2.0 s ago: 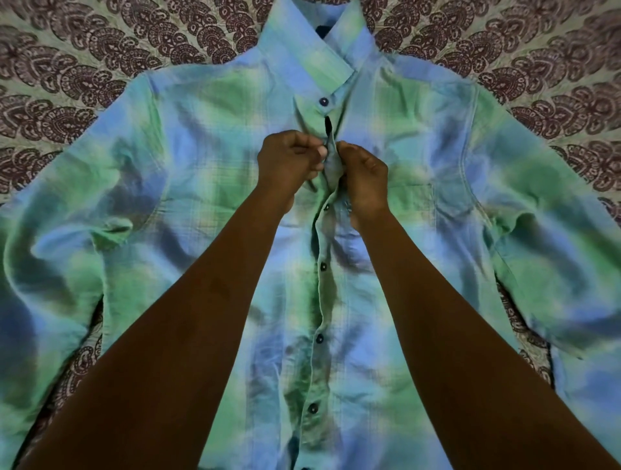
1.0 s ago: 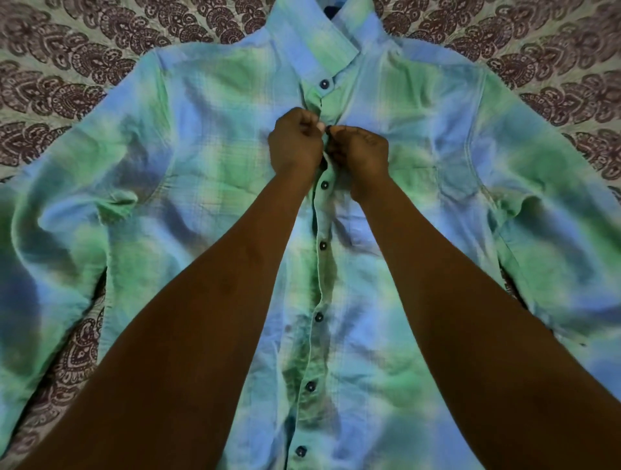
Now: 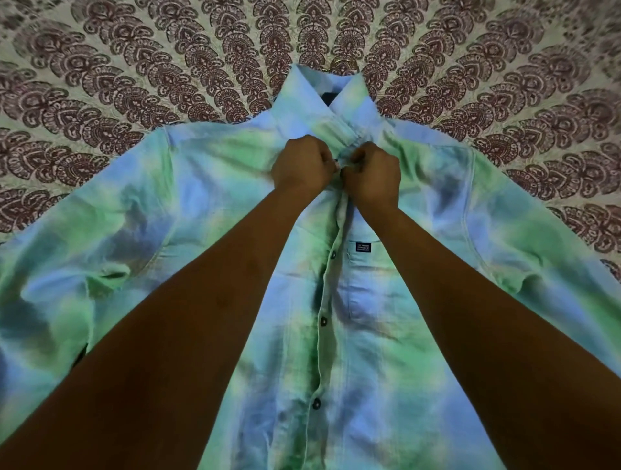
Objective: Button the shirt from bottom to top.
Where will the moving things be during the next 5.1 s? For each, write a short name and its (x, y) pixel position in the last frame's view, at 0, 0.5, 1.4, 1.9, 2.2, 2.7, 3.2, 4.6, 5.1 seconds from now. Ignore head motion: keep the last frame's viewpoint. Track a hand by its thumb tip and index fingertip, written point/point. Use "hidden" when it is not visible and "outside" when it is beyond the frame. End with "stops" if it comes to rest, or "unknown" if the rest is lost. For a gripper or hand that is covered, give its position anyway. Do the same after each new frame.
left hand: (333, 158)/(330, 162) (319, 125)/(312, 131) (322, 156)/(322, 155) (321, 160)/(324, 160) (323, 161)/(325, 162) (320, 163)/(324, 164) (325, 164)/(331, 165) (334, 151)/(322, 161) (326, 160)/(324, 165)
right hand: (350, 166)/(355, 160) (344, 138)/(351, 160) (328, 166)/(335, 169) (328, 172)/(333, 175) (341, 165)/(340, 168) (330, 171)/(332, 169) (329, 172)/(330, 172) (329, 171)/(331, 173) (338, 167)/(336, 172)

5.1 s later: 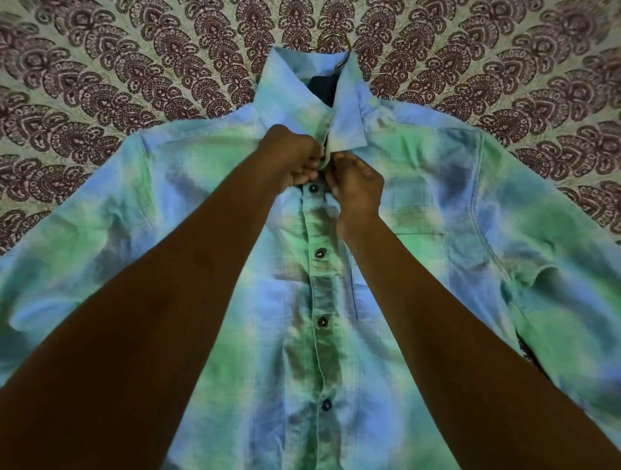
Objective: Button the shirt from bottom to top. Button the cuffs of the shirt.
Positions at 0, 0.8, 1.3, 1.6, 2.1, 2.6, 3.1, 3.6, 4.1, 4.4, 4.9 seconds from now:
blue and green plaid shirt: (320, 323) (320, 322) (320, 323) (323, 323) (321, 323) (323, 323) (319, 386) (319, 386) (319, 386) (396, 461) (373, 418)
left hand: (319, 154)/(317, 161) (316, 167)/(314, 155) (315, 155)/(309, 164) (311, 145)/(305, 167) (307, 136)/(305, 145) (280, 139)/(278, 143) (353, 334)/(345, 309) outside outside outside outside
right hand: (333, 161)/(330, 169) (317, 158)/(322, 159) (323, 169)/(321, 163) (314, 164)/(313, 161) (315, 151)/(314, 152) (344, 155)/(339, 160) (433, 365)/(433, 345) outside outside outside outside

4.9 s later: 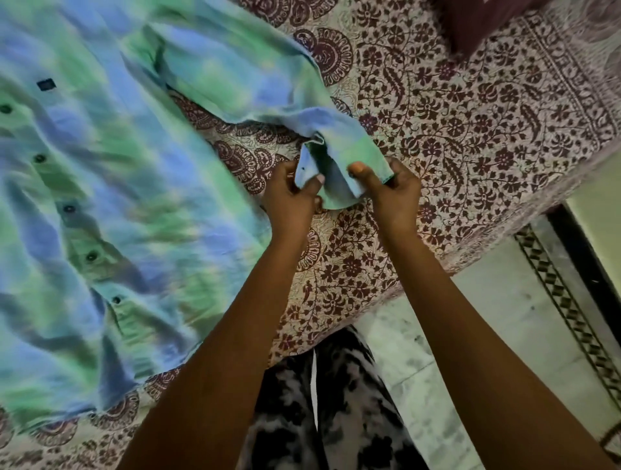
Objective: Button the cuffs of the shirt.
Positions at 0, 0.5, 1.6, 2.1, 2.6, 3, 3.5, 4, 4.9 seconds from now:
blue and green plaid shirt: (87, 194) (83, 195) (79, 198) (82, 199) (88, 198) (89, 199) (87, 200) (89, 199) (66, 217)
left hand: (317, 179)/(305, 171) (308, 172)/(311, 162) (316, 182)/(311, 192) (310, 190)/(310, 190) (313, 202)/(310, 197) (309, 205)/(307, 201) (309, 199)/(312, 202) (304, 190)/(309, 190) (139, 333)/(134, 297)
right hand: (353, 168)/(360, 163) (335, 178)/(338, 173) (323, 181)/(326, 172) (321, 191)/(325, 182) (322, 200)/(325, 193) (319, 203)/(313, 207) (315, 208)/(310, 207) (345, 195)/(353, 183) (258, 333)/(265, 278)

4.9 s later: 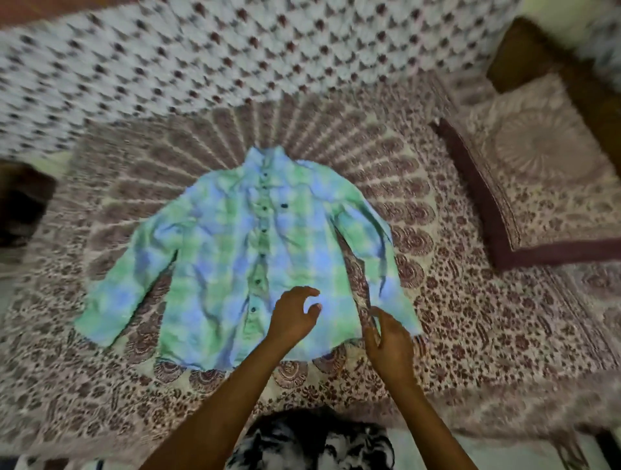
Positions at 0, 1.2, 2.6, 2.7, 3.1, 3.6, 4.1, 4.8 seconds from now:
blue and green plaid shirt: (260, 257) (260, 257) (273, 265) (272, 265) (279, 266) (281, 266) (285, 264) (290, 265)
left hand: (318, 304)/(318, 293) (119, 336)/(116, 323) (111, 345)/(116, 327) (116, 344)/(118, 335) (129, 336)/(132, 337) (128, 322)/(132, 319) (131, 318)/(126, 314) (133, 320)/(141, 316)
right hand: (365, 321)/(367, 313) (132, 337)/(145, 325) (142, 337)/(147, 323) (133, 329)/(137, 323) (136, 333)/(134, 329) (142, 325)/(141, 325) (146, 321)/(143, 321) (141, 323)/(142, 321)

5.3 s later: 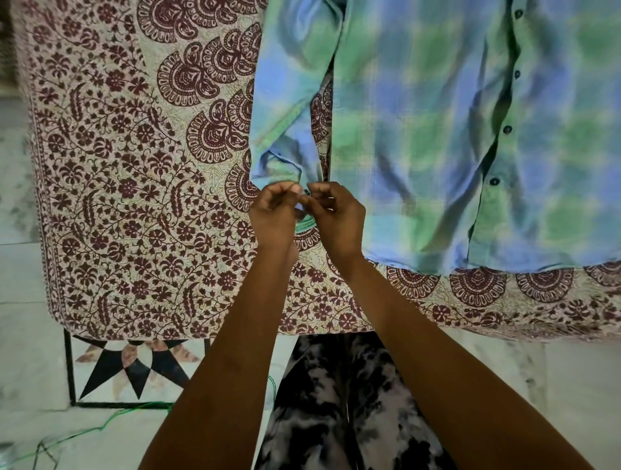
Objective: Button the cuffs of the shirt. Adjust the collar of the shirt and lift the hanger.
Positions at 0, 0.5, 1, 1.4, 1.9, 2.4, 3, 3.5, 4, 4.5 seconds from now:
blue and green plaid shirt: (483, 102) (482, 104) (491, 60) (502, 76) (451, 97) (451, 97) (451, 97) (438, 75) (448, 60) (457, 57)
left hand: (299, 188)/(296, 186) (295, 188)/(295, 189) (291, 210)/(260, 174) (256, 236)/(248, 205) (429, 116)/(401, 105) outside outside outside outside outside
right hand: (306, 197)/(311, 188) (309, 200)/(307, 198) (304, 183)/(282, 187) (312, 231)/(304, 233) (491, 115)/(480, 107) outside outside outside outside outside

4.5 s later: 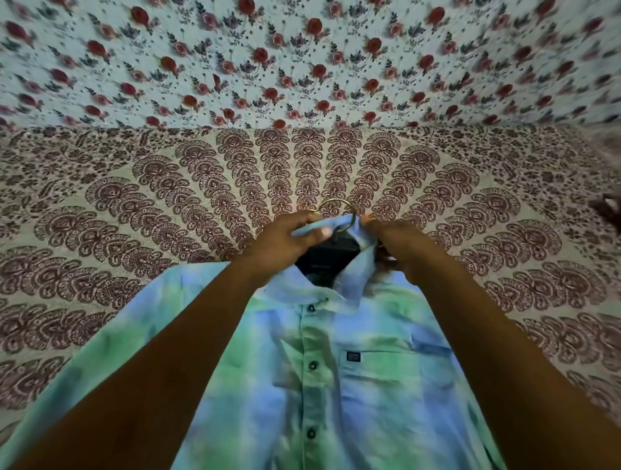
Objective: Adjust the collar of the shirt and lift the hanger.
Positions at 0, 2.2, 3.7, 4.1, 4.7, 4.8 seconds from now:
blue and green plaid shirt: (315, 383) (308, 417) (307, 428) (307, 433) (310, 417) (310, 410)
black hanger with metal hook: (332, 252) (329, 244) (327, 253) (322, 250) (320, 246) (324, 245)
left hand: (328, 228)/(329, 226) (276, 257)/(273, 259) (300, 266)/(294, 262) (285, 244)/(279, 235) (297, 276)/(274, 261) (289, 280)/(263, 260)
right hand: (360, 219)/(365, 237) (373, 247)/(355, 247) (358, 266)/(369, 275) (370, 259)/(375, 246) (349, 278)/(368, 263) (354, 280)/(376, 261)

